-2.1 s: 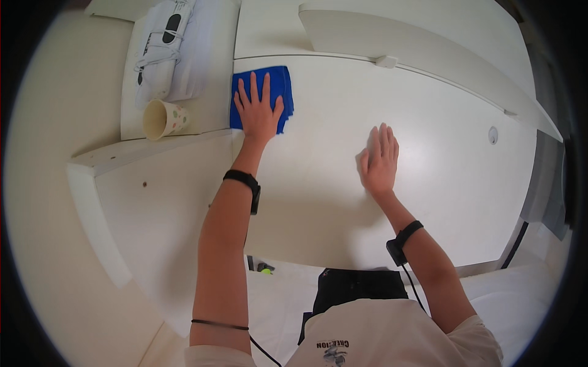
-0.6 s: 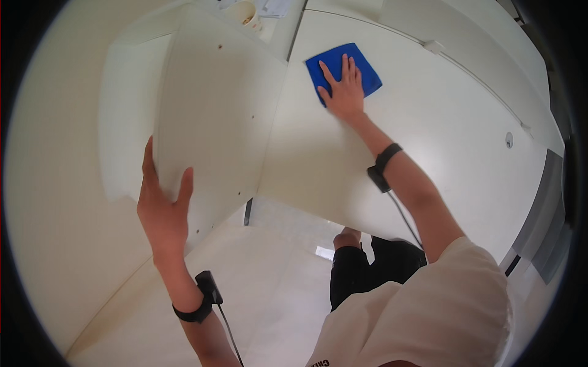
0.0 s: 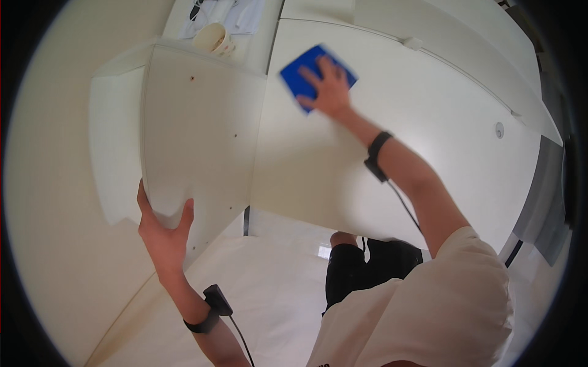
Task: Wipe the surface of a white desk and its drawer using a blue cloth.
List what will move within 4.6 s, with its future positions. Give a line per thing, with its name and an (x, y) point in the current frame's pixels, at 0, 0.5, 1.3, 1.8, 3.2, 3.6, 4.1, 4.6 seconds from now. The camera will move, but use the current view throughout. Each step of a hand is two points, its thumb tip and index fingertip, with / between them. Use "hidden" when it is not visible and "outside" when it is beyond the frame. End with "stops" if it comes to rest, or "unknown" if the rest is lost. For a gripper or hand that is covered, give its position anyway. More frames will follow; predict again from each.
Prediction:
blue cloth: (318, 77) (278, 188) (301, 187) (339, 98) (347, 81) (328, 168) (327, 69) (291, 181)
left hand: (187, 202)/(144, 177) (192, 202)/(147, 176) (194, 204)/(150, 177) (193, 203)/(153, 176) (197, 199)/(157, 172) (198, 201)/(159, 173) (200, 197)/(163, 170) (209, 192)/(171, 167)
right hand: (300, 99)/(301, 70) (272, 214)/(259, 193) (300, 213)/(285, 192) (317, 110)/(329, 85) (329, 95)/(332, 71) (316, 189)/(311, 165) (312, 80)/(313, 59) (284, 198)/(273, 183)

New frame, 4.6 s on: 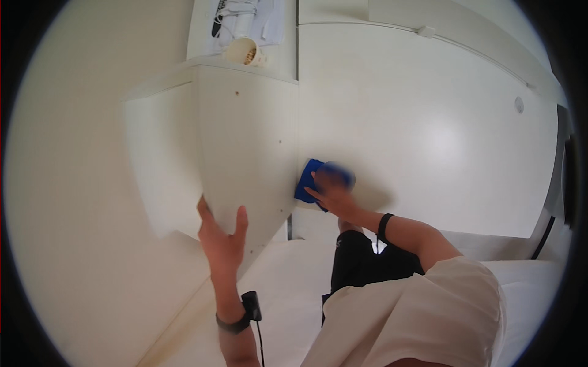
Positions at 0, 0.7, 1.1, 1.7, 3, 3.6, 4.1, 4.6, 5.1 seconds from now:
blue cloth: (322, 183) (273, 128) (299, 124) (300, 126) (288, 99) (262, 99) (260, 150) (305, 120) (241, 119)
left hand: (242, 208)/(206, 190) (275, 196)/(236, 158) (256, 206)/(226, 172) (252, 209)/(225, 176) stops
right hand: (318, 201)/(306, 187) (264, 158)/(261, 117) (279, 126)/(292, 101) (284, 113)/(302, 95) (272, 92)/(289, 67) (239, 102)/(258, 65) (235, 163)/(250, 124) (287, 111)/(300, 91) (215, 129)/(235, 81)

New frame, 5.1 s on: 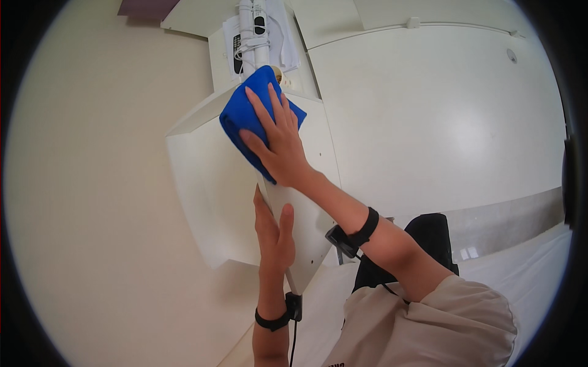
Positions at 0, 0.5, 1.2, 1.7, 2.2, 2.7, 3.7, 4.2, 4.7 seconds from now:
blue cloth: (262, 121) (320, 116) (284, 114) (280, 129) (311, 108) (285, 132) (293, 130) (296, 111) (274, 131)
left hand: (287, 203)/(260, 179) (286, 203)/(261, 181) (286, 203)/(261, 180) (284, 205)/(263, 182) (283, 204)/(261, 182) (281, 204)/(261, 183) (280, 206)/(260, 183) (278, 207)/(258, 186) (274, 206)/(256, 187)
right hand: (241, 135)/(249, 91) (302, 109)/(309, 91) (262, 111)/(276, 87) (259, 137)/(271, 103) (294, 100)/(301, 84) (267, 139)/(276, 105) (277, 133)/(287, 103) (280, 109)/(289, 85) (261, 139)/(267, 104)

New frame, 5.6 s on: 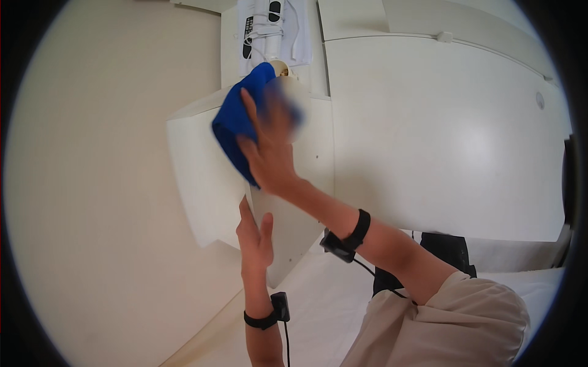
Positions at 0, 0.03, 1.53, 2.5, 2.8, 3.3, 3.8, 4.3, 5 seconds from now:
blue cloth: (257, 121) (266, 117) (304, 101) (300, 158) (297, 113) (273, 153) (316, 144) (337, 128) (337, 129)
left hand: (266, 210)/(250, 192) (266, 209)/(249, 190) (255, 204)/(255, 181) (251, 204)/(247, 183) (253, 209)/(246, 187) (250, 206)/(247, 184) (250, 200)/(248, 179) (258, 211)/(255, 186) (254, 190)/(256, 164)
right hand: (240, 137)/(246, 95) (250, 130)/(256, 91) (288, 108)/(293, 82) (286, 169)/(293, 139) (282, 116)/(283, 90) (257, 172)/(258, 135) (298, 147)/(297, 129) (323, 126)/(323, 113) (325, 128)/(326, 112)

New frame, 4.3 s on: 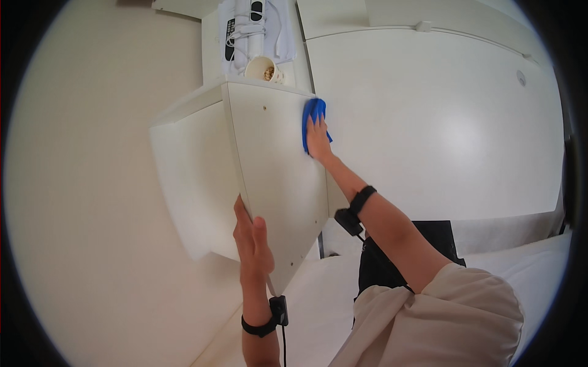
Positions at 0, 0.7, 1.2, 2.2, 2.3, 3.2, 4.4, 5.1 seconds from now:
blue cloth: (316, 126) (316, 126) (283, 99) (319, 146) (313, 171) (259, 150) (309, 194) (314, 177)
left hand: (254, 211)/(244, 187) (249, 190)/(245, 164) (258, 188)/(252, 159) (251, 179)/(240, 160) (249, 180)/(238, 162) (242, 195)/(234, 171) (241, 193)/(238, 168) (249, 188)/(246, 166)
right hand: (302, 124)/(301, 112) (304, 126)/(304, 111) (271, 105)/(266, 87) (303, 144)/(302, 130) (300, 168)/(308, 149) (244, 175)/(243, 136) (294, 194)/(305, 170) (296, 173)/(305, 154)

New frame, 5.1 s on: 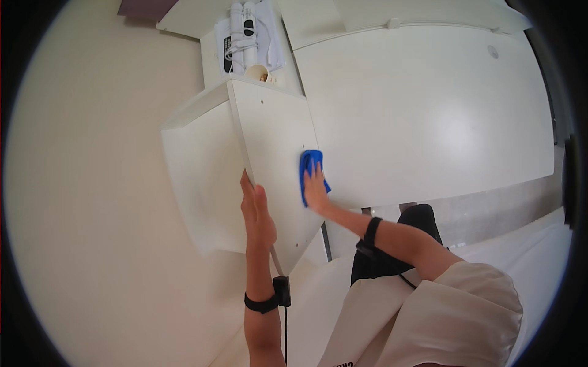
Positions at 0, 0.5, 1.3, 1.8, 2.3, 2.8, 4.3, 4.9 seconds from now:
blue cloth: (313, 177) (313, 145) (321, 185) (317, 158) (293, 178) (314, 215) (292, 214) (316, 206)
left hand: (257, 181)/(252, 165) (251, 178)/(257, 156) (276, 217)/(264, 192) (270, 221)/(264, 193) (264, 223)/(264, 190) (262, 221)/(268, 188) (264, 221)/(253, 187) (268, 216)/(247, 187)
right hand: (297, 175)/(303, 157) (304, 147)/(303, 132) (307, 186)/(308, 170) (307, 162)/(305, 147) (286, 186)/(290, 159) (305, 218)/(310, 193) (280, 226)/(282, 200) (300, 209)/(306, 188)

